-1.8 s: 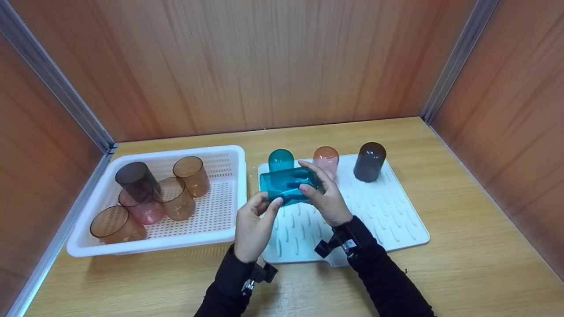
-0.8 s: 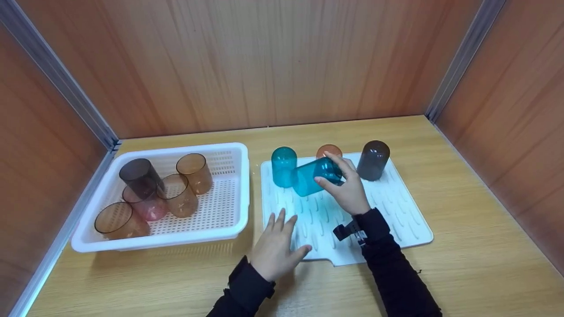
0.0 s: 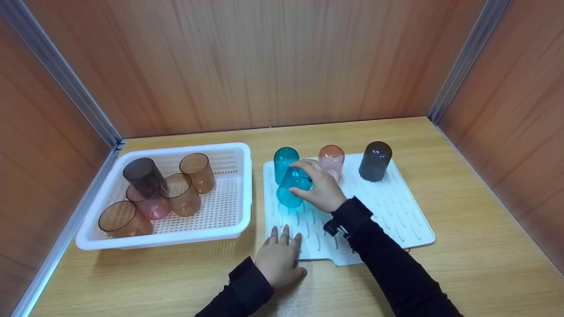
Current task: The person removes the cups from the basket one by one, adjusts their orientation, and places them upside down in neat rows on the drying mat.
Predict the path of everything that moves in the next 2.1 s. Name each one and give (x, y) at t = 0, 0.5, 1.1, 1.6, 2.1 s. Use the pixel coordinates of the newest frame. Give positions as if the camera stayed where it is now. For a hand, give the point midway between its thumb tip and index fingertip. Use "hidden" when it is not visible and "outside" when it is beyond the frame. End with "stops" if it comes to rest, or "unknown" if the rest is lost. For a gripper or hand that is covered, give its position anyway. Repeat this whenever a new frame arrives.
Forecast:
teal plastic cup: (293, 187) (288, 193) stops
left hand: (301, 252) (300, 253) (301, 253) (299, 244) (279, 200)
right hand: (285, 177) (274, 187) (272, 188) (272, 186) (265, 177)

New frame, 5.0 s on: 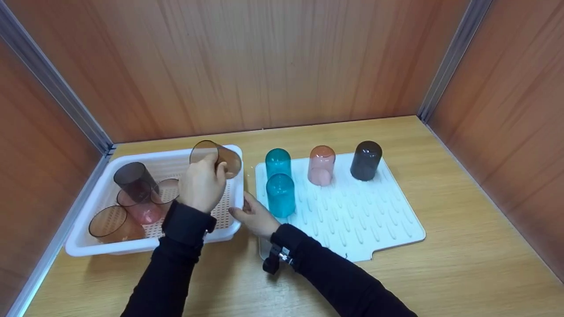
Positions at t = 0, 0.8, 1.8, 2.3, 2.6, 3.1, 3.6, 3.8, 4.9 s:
amber plastic cup: (217, 159) (250, 182) (245, 180) (266, 183) (283, 188) (292, 187) (323, 173) (336, 167) (329, 189)
left hand: (218, 164) (248, 192) (242, 192) (260, 195) (274, 199) (281, 201) (298, 206) (302, 218) (291, 258)
right hand: (227, 199) (228, 213) (245, 205) (302, 170) (298, 175) (303, 174) (333, 160) (340, 158) (320, 181)

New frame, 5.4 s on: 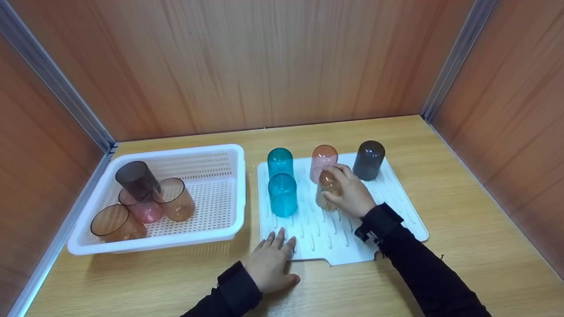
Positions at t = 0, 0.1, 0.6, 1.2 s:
right hand: (319, 181) (319, 181) (316, 175) (290, 175)

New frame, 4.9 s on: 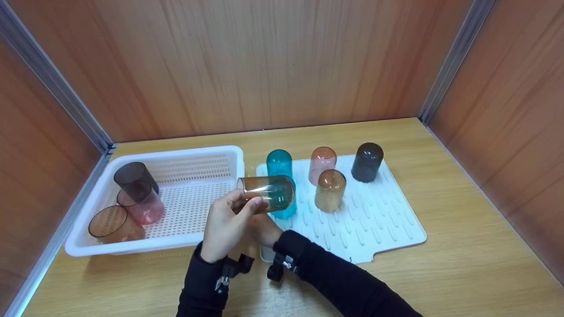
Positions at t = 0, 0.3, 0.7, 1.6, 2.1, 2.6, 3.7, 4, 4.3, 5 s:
amber plastic cup: (266, 194) (264, 192) (267, 191) (294, 194) (311, 190) (361, 171) (377, 187) stops
left hand: (258, 199) (256, 199) (256, 198) (283, 204) (292, 204) (307, 225) (297, 261) (297, 261) unknown
right hand: (231, 214) (231, 211) (259, 199) (301, 184) (318, 177) (365, 160) (367, 176) (366, 176) (367, 175) (346, 169)

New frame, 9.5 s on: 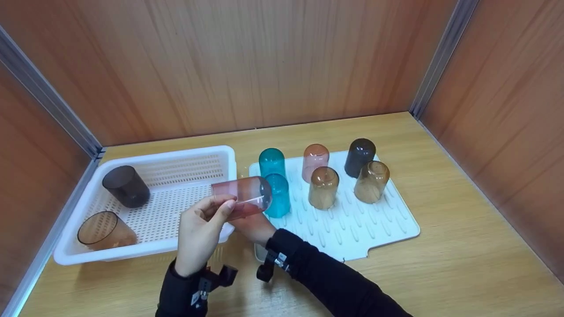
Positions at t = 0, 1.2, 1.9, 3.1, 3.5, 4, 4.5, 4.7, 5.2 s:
pink plastic cup: (241, 197) (252, 202) (272, 200) (290, 200) (284, 218) (279, 228) stops
left hand: (230, 201) (239, 206) (260, 208) (267, 238) (263, 245) (263, 246) (263, 245) (263, 243) (229, 210)
right hand: (217, 207) (277, 182) (279, 187) (283, 191) (270, 213) (263, 224) (260, 223) (259, 220) (253, 196)

